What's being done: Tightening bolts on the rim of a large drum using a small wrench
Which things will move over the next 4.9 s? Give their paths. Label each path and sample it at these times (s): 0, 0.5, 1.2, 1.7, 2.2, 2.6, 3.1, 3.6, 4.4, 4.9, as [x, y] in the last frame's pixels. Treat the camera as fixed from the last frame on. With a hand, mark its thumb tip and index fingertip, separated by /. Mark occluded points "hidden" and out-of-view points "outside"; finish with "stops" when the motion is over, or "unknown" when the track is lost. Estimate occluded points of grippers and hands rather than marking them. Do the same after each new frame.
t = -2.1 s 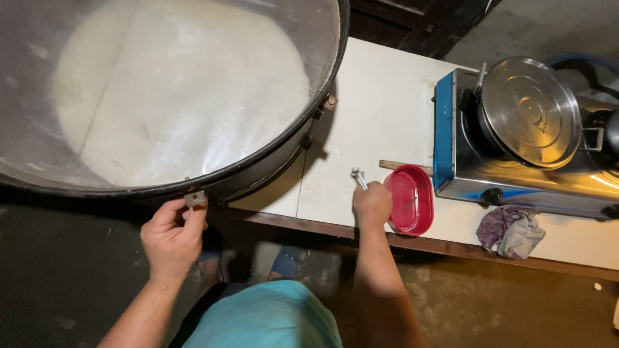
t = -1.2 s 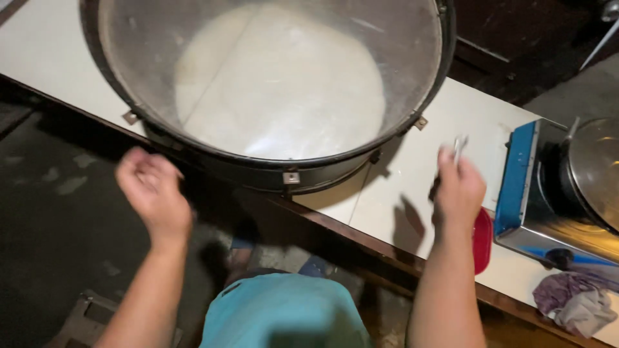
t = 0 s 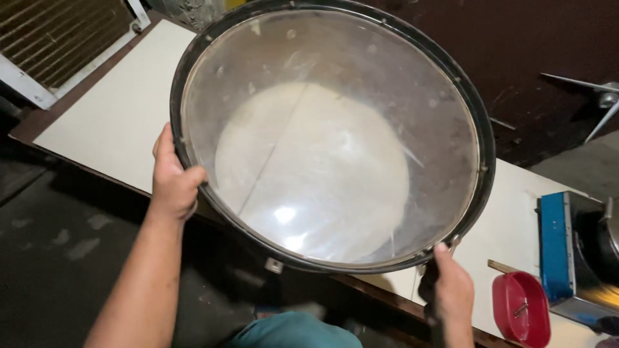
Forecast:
large black drum with clear head: [331, 137] [320, 127] [311, 133] [312, 142] [300, 131] [280, 143] [288, 162] stops
small silver wrench: [445, 259] [372, 266] [389, 327] [346, 295] [339, 306] [337, 307] [375, 278] [335, 318] [321, 308] [376, 286]
left hand: [200, 173]/[168, 125] [167, 97]/[160, 67] [131, 168]/[122, 153] [337, 281]/[340, 242] [333, 283]/[330, 257] [334, 273]/[330, 260] [337, 273]/[341, 250] [316, 262]/[339, 247] [329, 267]/[337, 252] [336, 278]/[335, 259]
right hand: [440, 243]/[429, 274] [368, 254]/[356, 273] [389, 323]/[376, 302] [349, 295]/[334, 306] [342, 308]/[327, 318] [341, 306]/[326, 316] [371, 279]/[369, 288] [340, 319]/[319, 322] [326, 314]/[307, 309] [372, 284]/[371, 291]

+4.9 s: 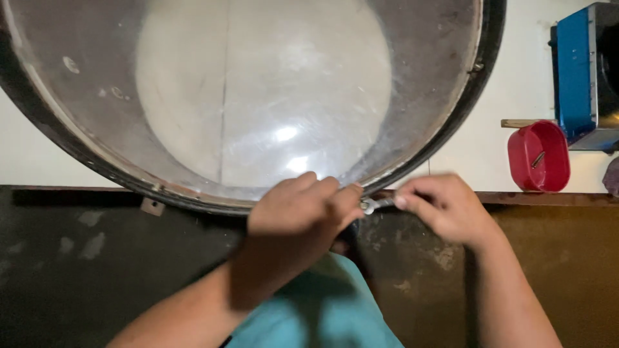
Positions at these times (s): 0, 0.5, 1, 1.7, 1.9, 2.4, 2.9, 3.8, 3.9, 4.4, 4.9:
small silver wrench: [402, 200] [371, 250] [348, 259] [357, 247] [399, 220] [383, 257] [349, 264] [346, 252] [348, 251] [400, 201] [360, 266]
left hand: [360, 216]/[352, 196] [351, 224]/[355, 188] [346, 226]/[355, 188] [346, 219]/[356, 187] [353, 215]/[356, 187] [351, 221]/[354, 188] [344, 223]/[354, 187] [358, 211]/[350, 200] [355, 212]/[344, 208] [365, 224]/[342, 206] [343, 233]/[345, 202]
right hand: [397, 200]/[397, 206] [375, 249]/[365, 266] [353, 250]/[335, 259] [356, 240]/[354, 250] [396, 219]/[396, 230] [387, 255]/[375, 260] [353, 259]/[342, 264] [353, 246]/[338, 248] [351, 251]/[338, 247] [396, 202]/[395, 206] [364, 256]/[352, 263]

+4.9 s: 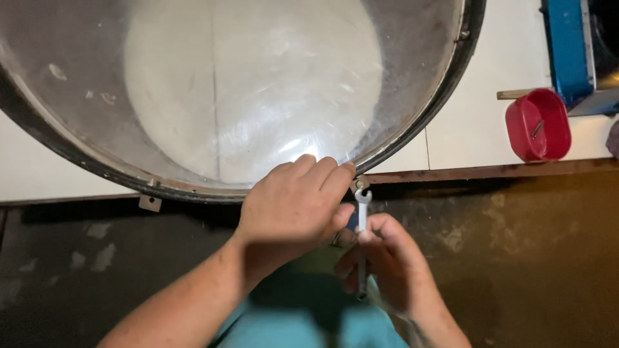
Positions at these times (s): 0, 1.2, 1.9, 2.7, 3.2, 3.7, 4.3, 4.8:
small silver wrench: [363, 244] [419, 169] [348, 232] [389, 239] [350, 233] [399, 170] [353, 238] [343, 232]
left hand: [342, 212]/[341, 180] [344, 193]/[347, 172] [347, 201]/[344, 177] [346, 191]/[348, 172] [338, 200]/[347, 172] [340, 192]/[347, 166] [334, 201]/[345, 174] [347, 197]/[344, 178]
right hand: [366, 233]/[354, 243] [426, 168]/[419, 170] [348, 216]/[343, 228] [406, 237]/[392, 226] [351, 218]/[348, 226] [396, 170]/[397, 168] [356, 229]/[356, 233] [347, 222]/[344, 227]

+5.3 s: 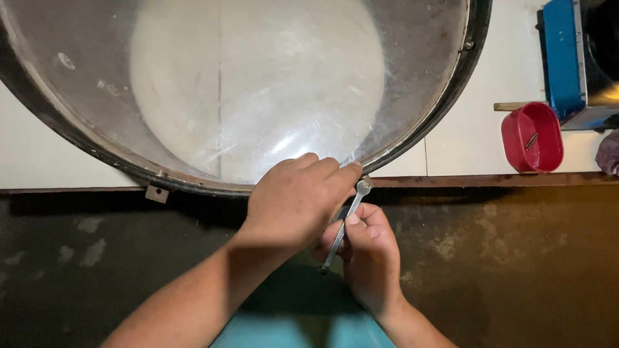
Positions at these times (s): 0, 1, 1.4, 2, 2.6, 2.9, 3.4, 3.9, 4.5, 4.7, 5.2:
small silver wrench: [343, 225] [361, 242] [347, 228] [423, 175] [357, 234] [355, 228] [406, 169] [392, 229] [375, 241] [366, 240] [400, 205]
left hand: [348, 194]/[347, 179] [345, 205]/[350, 172] [343, 205]/[347, 178] [340, 194]/[349, 171] [339, 198]/[352, 169] [348, 201]/[350, 172] [335, 201]/[355, 163] [321, 200]/[336, 179] [342, 245]/[335, 185] [320, 208]/[332, 187] [323, 201]/[338, 181]
right hand: [350, 217]/[350, 221] [359, 228]/[356, 233] [350, 214]/[344, 218] [420, 171]/[416, 173] [357, 223]/[353, 231] [358, 218]/[350, 225] [400, 169]/[399, 167] [397, 223]/[390, 236] [377, 236]/[370, 239] [366, 236]/[359, 237] [400, 204]/[396, 204]

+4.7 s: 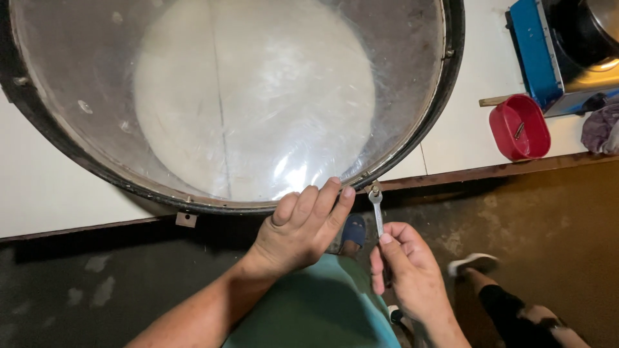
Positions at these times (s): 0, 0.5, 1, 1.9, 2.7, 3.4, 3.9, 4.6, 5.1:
small silver wrench: [382, 238] [409, 202] [414, 220] [365, 227] [404, 226] [381, 228] [447, 174] [375, 228] [413, 162]
left hand: [339, 212]/[348, 191] [341, 205]/[353, 185] [339, 213]/[353, 185] [348, 213]/[349, 183] [337, 204]/[356, 180] [341, 216]/[353, 182] [337, 208]/[356, 179] [337, 210]/[355, 180] [340, 206]/[360, 177]
right hand: [382, 234]/[375, 236] [408, 201]/[405, 201] [412, 231]/[408, 223] [365, 217]/[362, 225] [404, 228]/[400, 230] [378, 223]/[376, 224] [450, 176]/[444, 178] [375, 215]/[371, 226] [406, 158]/[409, 157]

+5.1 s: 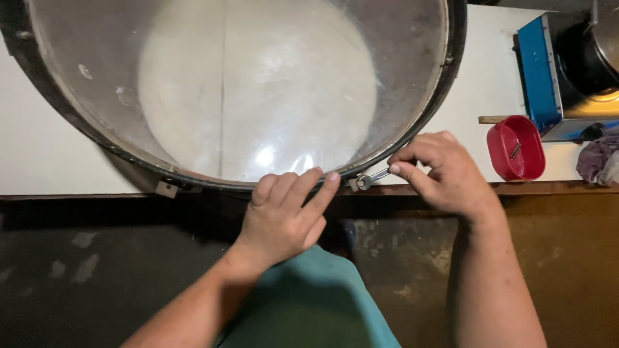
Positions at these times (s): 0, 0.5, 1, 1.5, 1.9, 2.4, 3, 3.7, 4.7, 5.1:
small silver wrench: [397, 169] [366, 235] [349, 231] [399, 174] [371, 244] [350, 234] [394, 179] [354, 237] [398, 222] [352, 237]
right hand: [390, 165]/[394, 164] [361, 237]/[355, 238] [345, 230]/[342, 232] [393, 176]/[394, 171] [367, 243]/[362, 246] [348, 224]/[346, 232] [384, 179]/[385, 182] [355, 224]/[352, 233] [399, 225]/[394, 219] [352, 230]/[349, 234]

